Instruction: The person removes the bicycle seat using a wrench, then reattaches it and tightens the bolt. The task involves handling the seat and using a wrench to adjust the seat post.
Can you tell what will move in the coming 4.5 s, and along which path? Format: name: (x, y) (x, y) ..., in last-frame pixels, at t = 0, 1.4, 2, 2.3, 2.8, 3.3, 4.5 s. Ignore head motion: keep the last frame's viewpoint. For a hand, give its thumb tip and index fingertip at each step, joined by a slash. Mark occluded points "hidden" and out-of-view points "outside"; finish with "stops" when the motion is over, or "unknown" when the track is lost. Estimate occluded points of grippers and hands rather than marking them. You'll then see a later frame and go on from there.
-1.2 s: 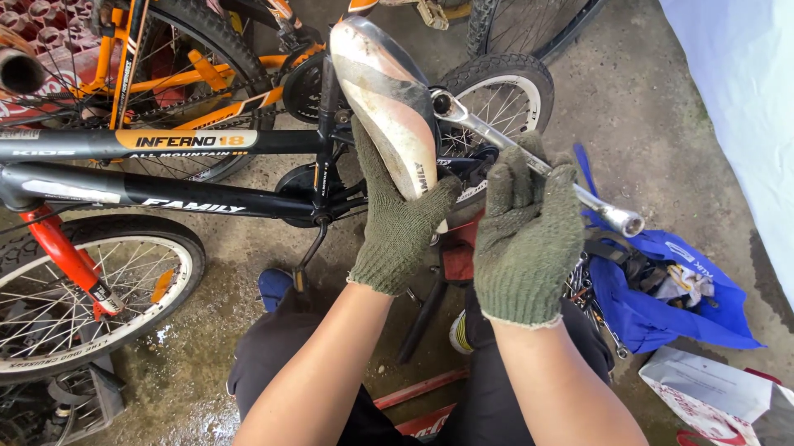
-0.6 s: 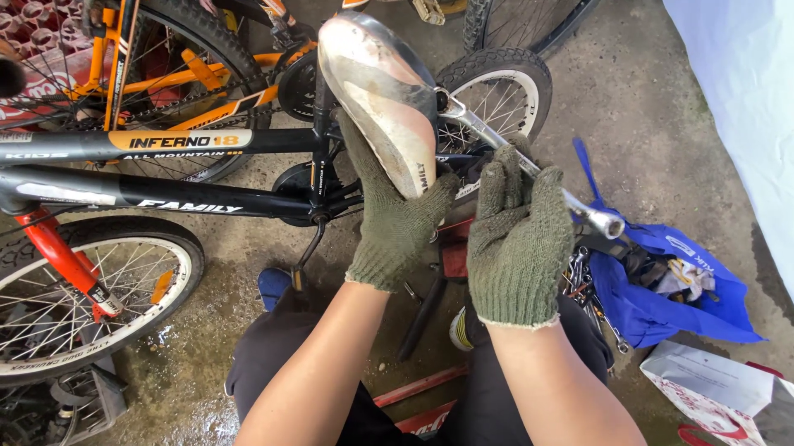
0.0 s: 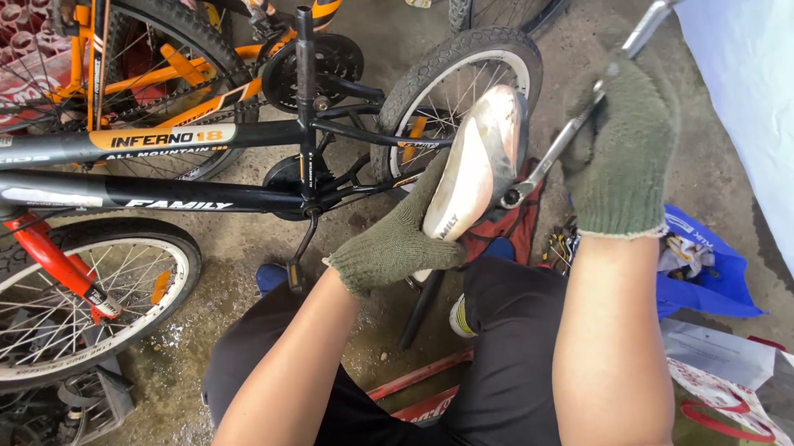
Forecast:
white bicycle saddle: (478, 161) (368, 81) (437, 98) (492, 185) (464, 168) (438, 152) (389, 129)
silver ring wrench: (586, 109) (528, 147) (620, 116) (642, 111) (597, 131) (607, 130) (517, 165)
left hand: (458, 264)/(454, 151) (436, 172)/(353, 105) (443, 217)/(401, 92) (462, 283)/(462, 172) (469, 271)/(455, 171) (435, 249)/(427, 159) (376, 236)/(393, 178)
right hand: (666, 75)/(656, 53) (561, 154)/(547, 122) (630, 88)/(610, 85) (661, 82)/(650, 40) (634, 89)/(624, 100) (617, 116)/(602, 91) (476, 171)/(464, 143)

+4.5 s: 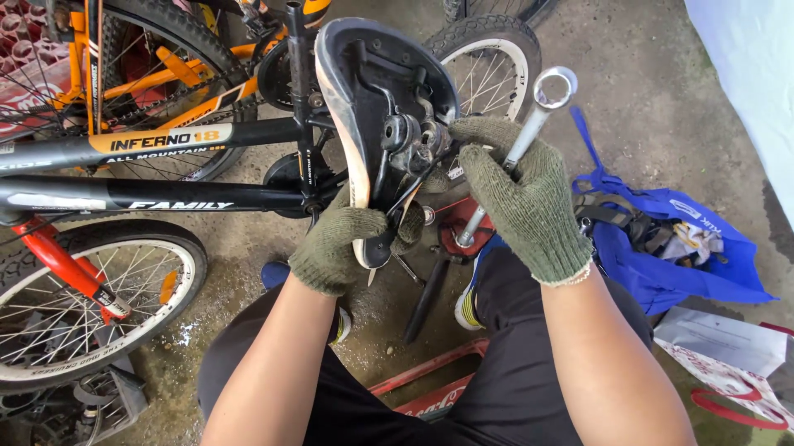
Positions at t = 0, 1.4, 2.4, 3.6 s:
white bicycle saddle: (385, 124) (394, 117) (415, 139) (387, 150)
silver ring wrench: (514, 155) (482, 188) (432, 163) (508, 139)
left hand: (376, 231)/(392, 173) (399, 209)/(395, 176) (410, 217)/(398, 153) (391, 207)/(373, 167)
right hand: (473, 162)/(459, 134) (421, 204)/(430, 170) (413, 200)/(437, 170) (479, 135)/(477, 125)

